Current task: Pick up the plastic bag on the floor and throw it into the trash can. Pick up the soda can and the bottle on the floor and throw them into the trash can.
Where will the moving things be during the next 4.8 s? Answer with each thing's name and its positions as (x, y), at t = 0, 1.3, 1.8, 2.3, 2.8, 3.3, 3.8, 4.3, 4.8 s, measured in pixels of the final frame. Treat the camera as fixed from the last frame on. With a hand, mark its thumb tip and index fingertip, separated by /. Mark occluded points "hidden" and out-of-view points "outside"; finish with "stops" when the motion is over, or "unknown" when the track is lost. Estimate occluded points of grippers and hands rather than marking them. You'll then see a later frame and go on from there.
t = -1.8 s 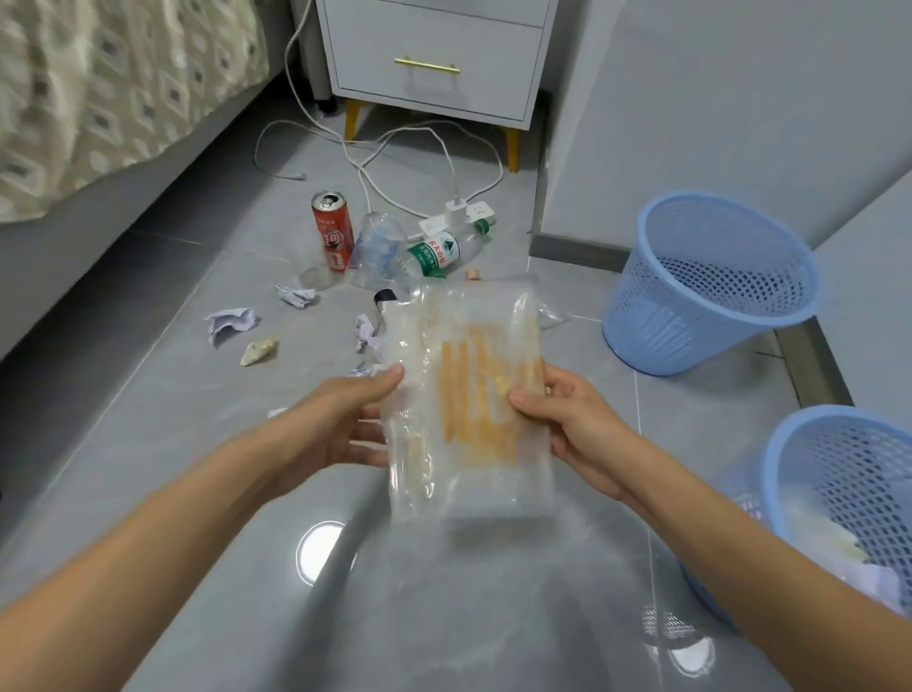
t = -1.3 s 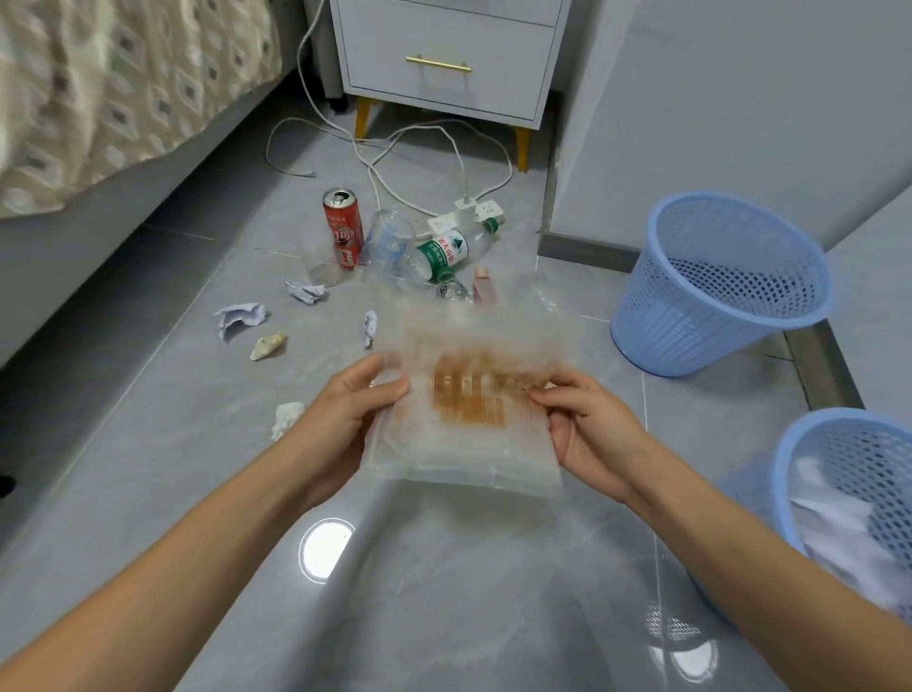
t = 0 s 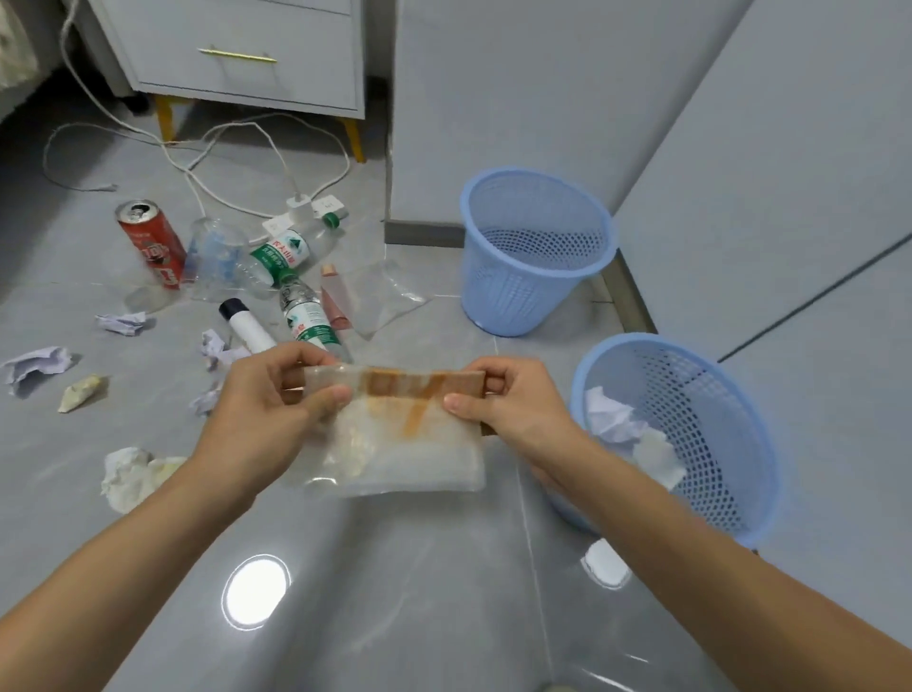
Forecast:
orange-stained plastic bag: (399, 428) (649, 495) (609, 515) (619, 501) (640, 433) stops
green-stained white tissue: (305, 378) (305, 378) (305, 378) (305, 378) (305, 378) (305, 378) (305, 378) (280, 397) (215, 399)
yellow-stained tissue: (138, 477) (138, 477) (138, 477) (138, 477) (138, 477) (138, 477) (138, 477) (169, 468) (122, 415)
left hand: (345, 393)/(341, 378) (631, 458)/(605, 458) (581, 479)/(572, 462) (593, 458)/(595, 446) (627, 430)/(638, 399) (181, 423)/(195, 408) (115, 413)/(115, 402) (201, 491)/(184, 450) (106, 423)/(110, 387)
right hand: (446, 406)/(454, 394) (647, 463)/(633, 465) (594, 516)/(576, 477) (614, 492)/(611, 456) (656, 376)/(644, 382) (316, 378)/(304, 376) (269, 377)/(261, 345) (306, 404)/(281, 370) (230, 395)/(172, 368)

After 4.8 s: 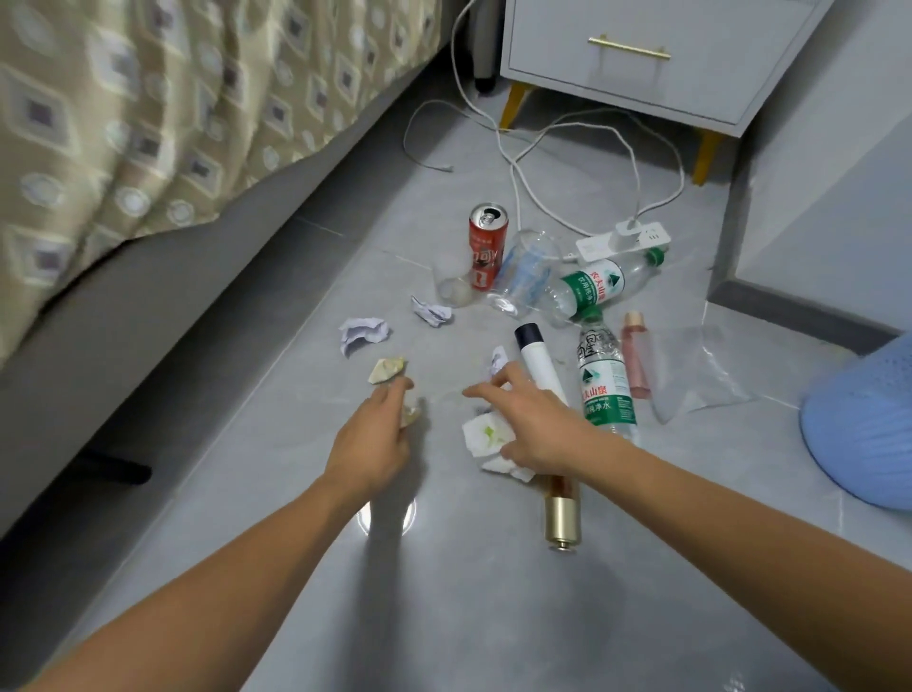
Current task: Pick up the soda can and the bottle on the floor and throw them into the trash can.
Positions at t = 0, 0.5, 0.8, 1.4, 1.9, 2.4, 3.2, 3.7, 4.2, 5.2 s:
green-stained white tissue: (492, 438) (479, 451) (529, 440) outside outside stops
yellow-stained tissue: (409, 414) (393, 370) (408, 388) outside hidden hidden hidden hidden hidden hidden
small yellowish paper wad: (386, 370) (384, 363) (395, 374) outside hidden hidden hidden hidden hidden hidden
red soda can: (487, 247) (487, 247) (487, 247) (487, 247) (487, 247) (487, 247) (487, 247) (487, 247) (486, 246) outside
white bottle with black cap: (540, 364) (540, 364) (540, 364) (540, 364) (540, 364) (540, 364) (540, 364) (540, 364) (520, 343) outside
left hand: (399, 422)/(411, 387) (388, 392)/(395, 376) (404, 395)/(408, 388) outside outside (652, 499)/(643, 458) (490, 25)/(503, 26) (500, 182)/(505, 158) (495, 237)/(505, 210) outside
right hand: (511, 445)/(468, 394) (489, 457)/(471, 428) (538, 449)/(533, 425) outside outside outside (672, 228)/(663, 240) (536, 288)/(546, 280) (526, 338)/(535, 321) outside

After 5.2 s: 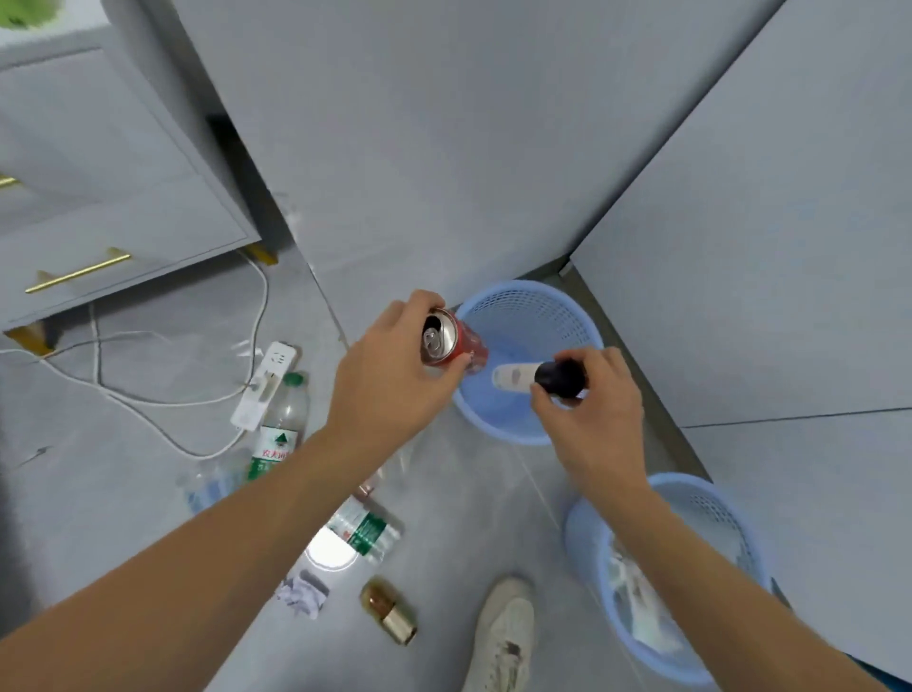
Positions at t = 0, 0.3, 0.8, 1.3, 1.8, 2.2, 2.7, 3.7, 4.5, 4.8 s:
red soda can: (452, 341) (497, 374) (500, 385) (489, 395) stops
white bottle with black cap: (539, 378) (527, 393) (521, 403) stops
green-label water bottle: (359, 525) (359, 525) (359, 525) (359, 525) (353, 518) (352, 517) (369, 453) (499, 353) (483, 354) (483, 354)
small gold bottle: (388, 611) (388, 611) (388, 611) (388, 611) (371, 595) (392, 594) (481, 492) (529, 379) (467, 386) hidden
left hand: (469, 360)/(445, 309) (507, 382)/(500, 351) (491, 396)/(494, 376) (292, 553)/(289, 539) (327, 485)/(311, 488) (335, 485)/(321, 495) (390, 458)/(354, 432) (506, 364)/(499, 343) (263, 474)/(252, 454) (180, 522)/(170, 509)
right hand: (539, 392)/(554, 371) (534, 394)/(541, 390) (530, 399)/(533, 390) (373, 583)/(381, 562) (370, 640)/(370, 607) (385, 609)/(394, 585) (459, 503)/(485, 485) (527, 382)/(531, 375) (325, 453)/(328, 440) (284, 510)/(289, 477)

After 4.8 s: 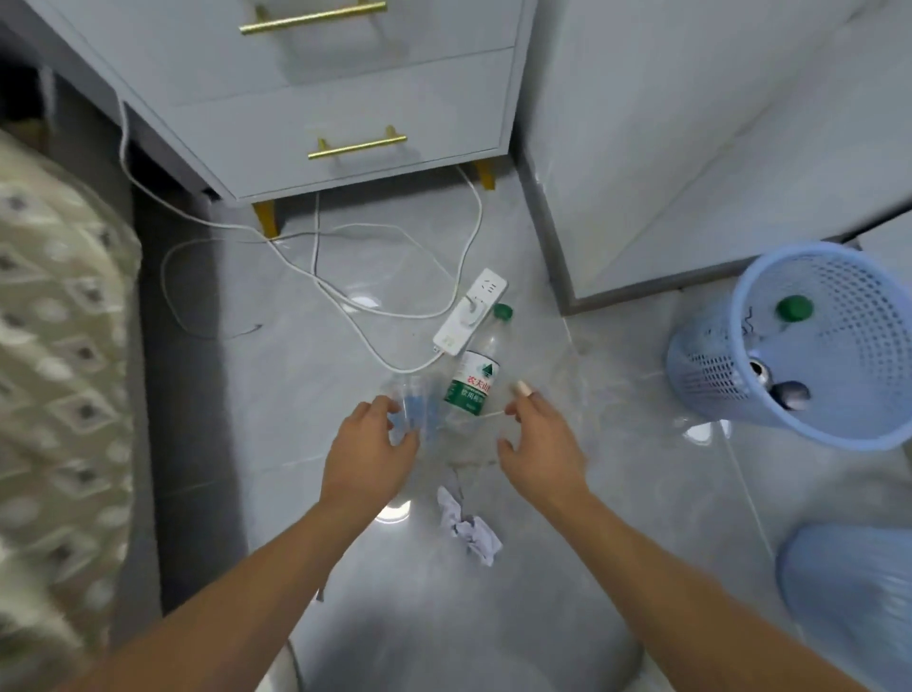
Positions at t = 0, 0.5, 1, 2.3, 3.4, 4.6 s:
clear cup with blue print: (415, 407) (434, 393) (427, 385) (823, 321) hidden hidden
small pink bottle: (523, 392) (512, 393) (536, 445) (844, 365) hidden hidden
curled crumpled white paper: (326, 569) (326, 569) (326, 569) hidden (318, 566) (366, 503)
small crumpled white paper: (362, 500) (362, 500) (362, 500) (362, 500) (362, 500) (371, 481)
large crumpled white paper: (470, 529) (470, 529) (470, 529) hidden (455, 514) (412, 486)
left hand: (414, 424)/(400, 409) (463, 395)/(417, 376) (461, 405)/(420, 363) (864, 353)/(869, 261) (335, 564)/(308, 523) (386, 480)/(354, 483)
right hand: (503, 443)/(508, 410) (510, 402)/(513, 378) (544, 406)/(541, 397) (892, 364)/(902, 358) (461, 560)/(447, 493) (415, 515)/(405, 496)

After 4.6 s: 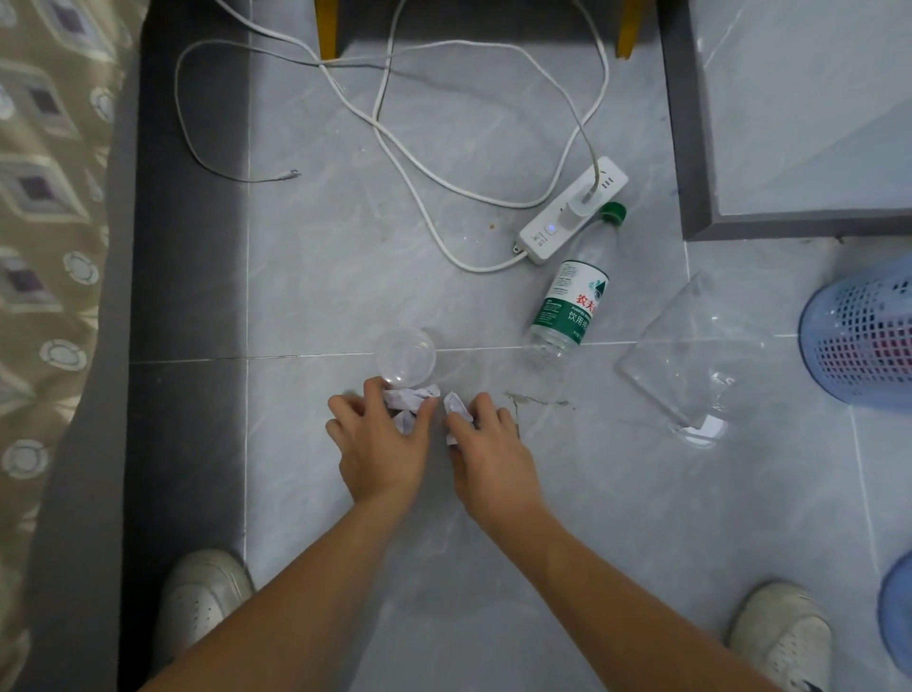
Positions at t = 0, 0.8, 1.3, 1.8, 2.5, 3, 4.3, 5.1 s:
curled crumpled white paper: (403, 421) (813, 453) outside outside hidden hidden hidden hidden
small crumpled white paper: (410, 397) (702, 428) outside outside stops
large crumpled white paper: (457, 414) (761, 432) outside outside stops
small clear plastic cup: (405, 357) (405, 357) (405, 357) (405, 357) (405, 357) (408, 366) outside outside
green-label water bottle: (573, 297) (573, 297) (573, 297) (573, 297) (573, 297) (570, 294) outside outside
left hand: (434, 397)/(390, 393) (882, 452)/(876, 447) outside outside (653, 440)/(644, 399) (452, 395)/(430, 311) outside outside
right hand: (460, 448)/(452, 422) (866, 478)/(885, 444) outside outside (728, 440)/(728, 396) (556, 269)/(610, 266) outside outside

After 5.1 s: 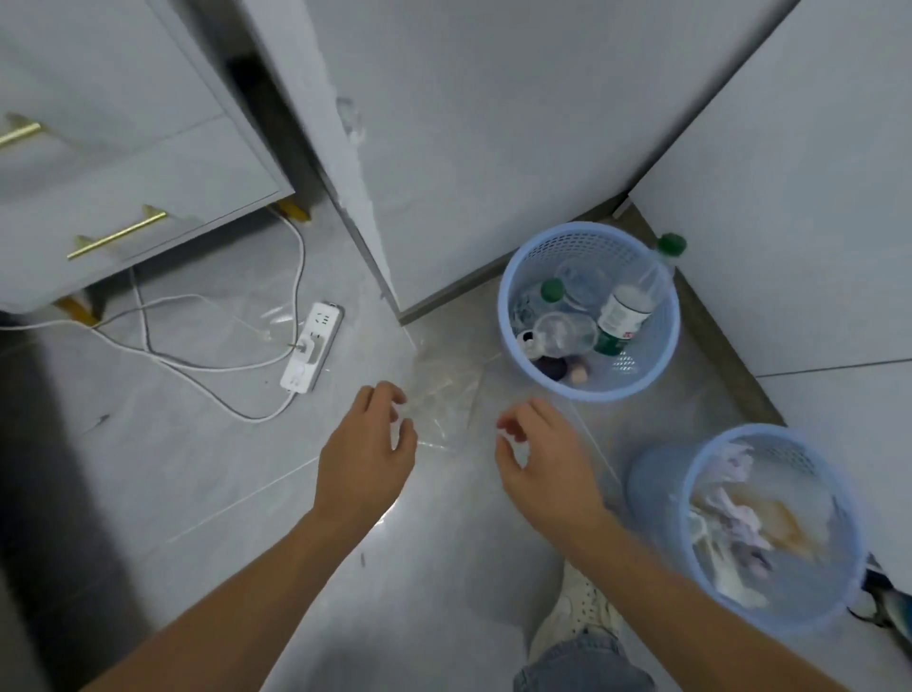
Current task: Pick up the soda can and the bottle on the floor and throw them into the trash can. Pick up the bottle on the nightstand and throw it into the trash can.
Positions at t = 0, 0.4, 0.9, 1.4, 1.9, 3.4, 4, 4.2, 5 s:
clear plastic bag: (445, 399) (430, 406) (446, 466) (897, 560) (795, 491) hidden hidden hidden (813, 502)
left hand: (410, 418)/(405, 402) (336, 462)/(333, 456) (334, 478)/(334, 475) (731, 527)/(738, 535) (650, 452)/(651, 460) unknown
right hand: (502, 443)/(505, 433) (437, 416)/(474, 407) (471, 474)/(461, 457) outside (747, 517)/(748, 494) unknown

